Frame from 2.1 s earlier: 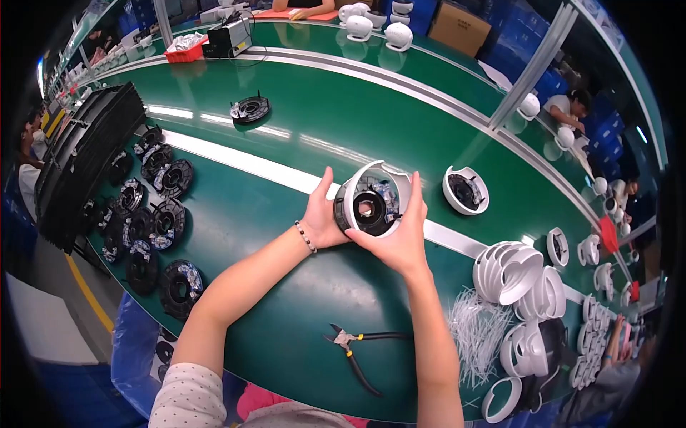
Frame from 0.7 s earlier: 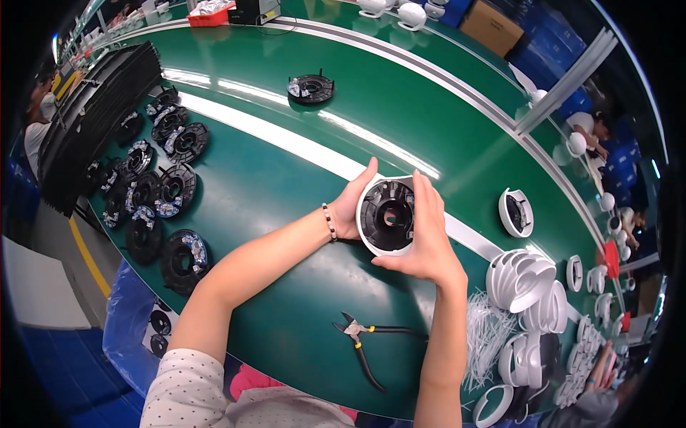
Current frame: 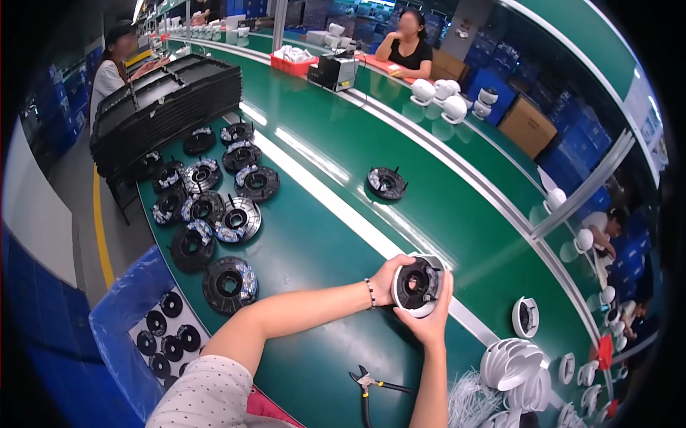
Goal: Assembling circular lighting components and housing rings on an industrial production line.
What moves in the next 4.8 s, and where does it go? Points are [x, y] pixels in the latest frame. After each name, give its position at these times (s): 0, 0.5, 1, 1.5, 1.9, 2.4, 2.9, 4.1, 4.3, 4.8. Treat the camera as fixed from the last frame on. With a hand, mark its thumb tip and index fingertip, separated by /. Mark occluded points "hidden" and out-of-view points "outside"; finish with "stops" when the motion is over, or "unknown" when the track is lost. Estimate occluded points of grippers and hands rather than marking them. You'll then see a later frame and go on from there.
black disc with circuit board: [416, 285] [441, 251] [530, 334] stops
white housing ring: [418, 286] [443, 252] [527, 332] stops
black disc with circuit board: [386, 183] [386, 183] [386, 183] [386, 183] [386, 183] [454, 236] [428, 281] [470, 329] [465, 318] [367, 290]
left hand: [413, 258]/[433, 266] [427, 223]/[429, 227] [323, 129]/[335, 132] [225, 116]/[234, 112] [413, 206]/[401, 187] [432, 229]/[422, 220] [393, 251]/[396, 244] [416, 294]/[435, 277] [411, 283]/[427, 263] [419, 271]/[412, 242]
right hand: [397, 311]/[448, 272] [407, 299]/[456, 279] [411, 304]/[424, 294] [430, 308]/[434, 307] [449, 373]/[448, 364] outside outside outside outside [460, 353]/[474, 331]

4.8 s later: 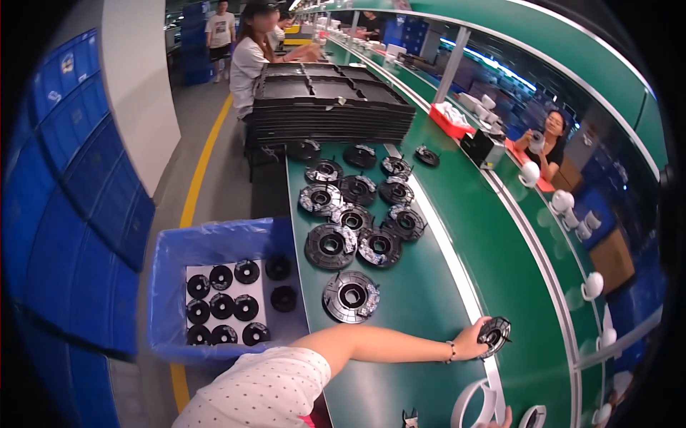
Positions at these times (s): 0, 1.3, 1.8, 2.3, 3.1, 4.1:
black disc with circuit board: [493, 336] [525, 328] [511, 350] [513, 360] [498, 359] [531, 345]
white housing ring: [475, 407] [499, 373] [508, 361] [500, 361] [489, 360] [529, 344]
left hand: [487, 344]/[492, 319] [476, 338]/[488, 320] [488, 334]/[489, 346] [483, 334]/[495, 352] [484, 333]/[489, 352] [514, 301]/[516, 295]
right hand: [483, 424]/[502, 411] [477, 382]/[513, 371] [486, 368]/[526, 366] [464, 368]/[518, 362] [446, 372]/[507, 353] unknown

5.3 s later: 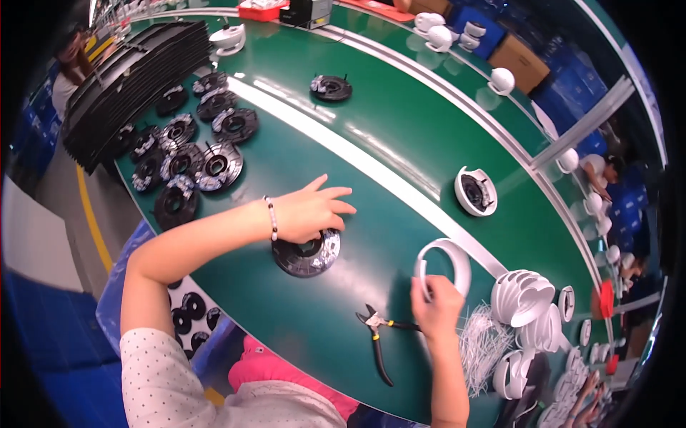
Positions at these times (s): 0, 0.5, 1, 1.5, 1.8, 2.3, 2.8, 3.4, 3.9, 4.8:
black disc with circuit board: [307, 246] [335, 252] [440, 209] [433, 233] [430, 227] [438, 233] [439, 234] [473, 243] [520, 233] [520, 248]
white housing ring: [443, 272] [434, 279] [456, 230] [444, 229] [442, 229] [434, 237] [435, 235] [467, 244] [516, 230] [520, 248]
black disc with circuit board: [331, 88] [331, 88] [331, 88] [331, 88] [331, 88] [331, 88] [331, 88] [331, 88] [331, 88] [445, 166]
left hand: [311, 234]/[336, 227] [316, 247]/[316, 225] [410, 217]/[409, 199] [406, 196]/[435, 222] [406, 196]/[432, 221] [410, 199]/[433, 224] [405, 190]/[437, 224] [428, 214]/[445, 223] [473, 180]/[474, 186] [435, 151]/[434, 145]
right hand: [417, 284]/[425, 286] [417, 306]/[451, 243] [438, 236]/[476, 218] [402, 250]/[464, 219] [407, 254]/[458, 218] [392, 267]/[448, 221] [393, 271]/[448, 218] [399, 264]/[460, 225] [519, 383]/[536, 375] [522, 386]/[518, 389]

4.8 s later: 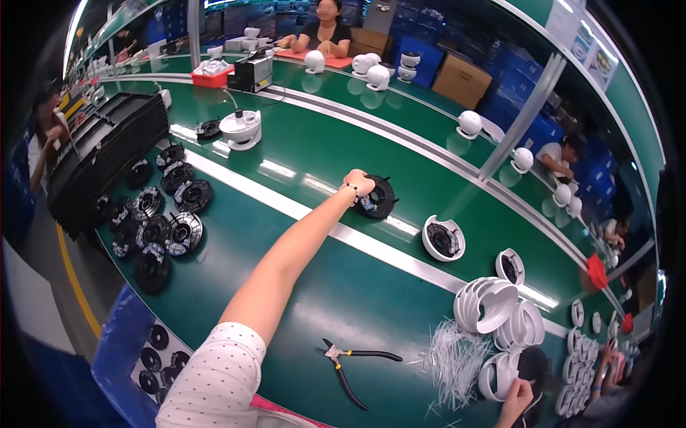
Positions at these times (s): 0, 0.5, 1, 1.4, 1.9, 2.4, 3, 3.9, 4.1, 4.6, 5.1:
black disc with circuit board: [373, 197] [304, 236] [275, 233] [281, 237] [154, 308] [160, 392] [165, 235] [346, 259] [350, 261] [349, 255] [354, 257]
white housing ring: [501, 376] [453, 318] [365, 291] [367, 286] [371, 281] [369, 277] [398, 255] [354, 264] [357, 267] [352, 259] [355, 260]
left hand: [368, 185]/[367, 179] [331, 230]/[335, 215] [317, 241]/[322, 210] [332, 244]/[336, 216] [152, 313]/[160, 291] [162, 394]/[162, 391] [144, 241]/[154, 231] [339, 235]/[365, 245] [341, 236]/[367, 245] [327, 227]/[370, 240] [331, 226]/[367, 241]
right hand: [516, 378]/[514, 382] [438, 345]/[439, 345] [353, 321]/[363, 263] [364, 325]/[372, 252] [370, 307]/[375, 244] [365, 304]/[374, 242] [389, 276]/[414, 226] [337, 300]/[382, 234] [346, 306]/[376, 233] [330, 283]/[387, 233] [337, 286]/[384, 229]

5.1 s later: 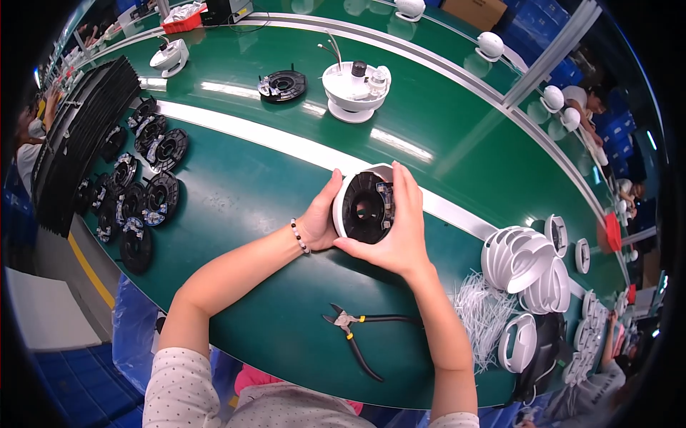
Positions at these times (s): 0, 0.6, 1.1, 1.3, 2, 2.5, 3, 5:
black disc with circuit board: [366, 208] [362, 208] [382, 209] [420, 197] [473, 183] stops
white housing ring: [368, 204] [363, 206] [384, 206] [420, 192] [474, 182] stops
black disc with circuit board: [282, 86] [282, 86] [282, 86] [282, 86] [282, 86] [282, 86] [282, 86] [434, 139]
black and yellow cutting pliers: [356, 326] [356, 326] [356, 326] [356, 326] [356, 326] [388, 335] [603, 219] [524, 200]
left hand: [334, 163]/[381, 178] [333, 166]/[382, 181] [372, 192]/[395, 185] [414, 185]/[422, 188] [407, 205]/[398, 181] [159, 102]/[209, 56] [432, 125]/[411, 132] [438, 156]/[437, 135]
right hand: [345, 240]/[404, 165] [333, 237]/[400, 172] [346, 235]/[411, 175] [388, 220]/[448, 170] [379, 355]/[382, 297] [406, 366]/[403, 325] [607, 245]/[622, 204] [529, 202]/[532, 159]

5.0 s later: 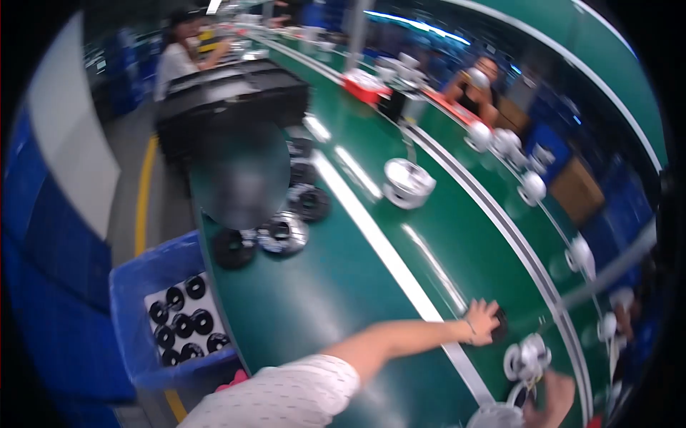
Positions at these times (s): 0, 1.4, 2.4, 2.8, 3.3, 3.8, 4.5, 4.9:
black disc with circuit board: [495, 323] [346, 266] stops
black and yellow cutting pliers: [531, 394] [495, 325] [473, 214] [480, 222] [501, 242] [565, 372] outside outside
left hand: [489, 336]/[498, 320] [373, 231]/[380, 217] [459, 205]/[458, 203] [465, 210]/[464, 209] [476, 213]/[474, 213] [495, 376]/[495, 374] [368, 425]/[410, 421] outside
right hand: [533, 397]/[552, 368] [505, 345]/[513, 311] [488, 228]/[484, 212] [494, 236]/[490, 219] [510, 257]/[511, 243] [540, 359]/[559, 344] outside outside

